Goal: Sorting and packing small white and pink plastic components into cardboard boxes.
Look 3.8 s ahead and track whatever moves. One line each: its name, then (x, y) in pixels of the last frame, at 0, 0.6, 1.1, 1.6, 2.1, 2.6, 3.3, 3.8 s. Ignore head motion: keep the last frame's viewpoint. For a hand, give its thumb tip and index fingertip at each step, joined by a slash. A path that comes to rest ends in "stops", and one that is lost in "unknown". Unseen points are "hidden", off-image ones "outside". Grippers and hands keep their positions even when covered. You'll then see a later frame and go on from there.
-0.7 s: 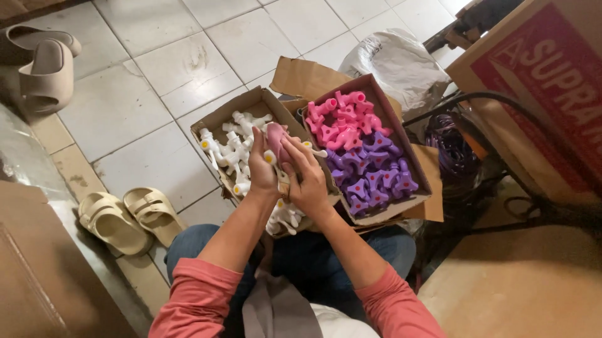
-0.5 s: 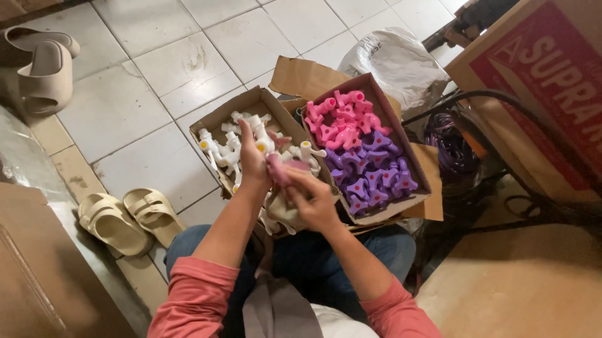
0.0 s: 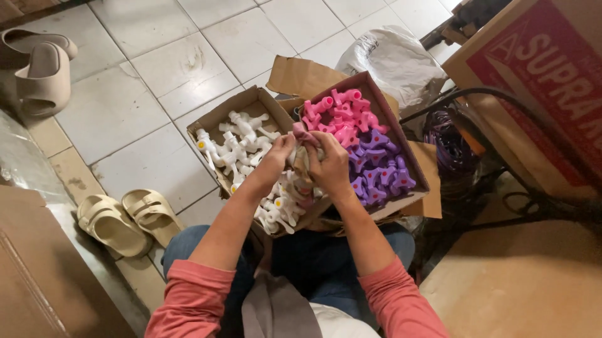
pink and beige cloth rag: (302, 163) (301, 148) (268, 136) (329, 180) (325, 174) (333, 149) (344, 164) (326, 167)
white plastic faucet: (262, 132) (266, 126) (257, 115) (263, 121) (278, 125) stops
pink plastic faucet: hidden hidden hidden hidden (322, 106) (332, 99) (300, 145) (297, 153)
left hand: (292, 131)/(294, 134) (275, 130)/(270, 123) (253, 121)/(269, 112) (266, 117)/(249, 111) (293, 125)/(256, 102) (263, 114)/(253, 109) (276, 122)/(286, 128) (281, 129)/(284, 137)
right hand: (307, 142)/(307, 134) (288, 159)/(279, 144) (266, 157)/(266, 130) (353, 155)/(351, 150) (326, 110)/(329, 95) (342, 101)/(347, 89) (355, 141)/(349, 127) (324, 126)/(321, 137)

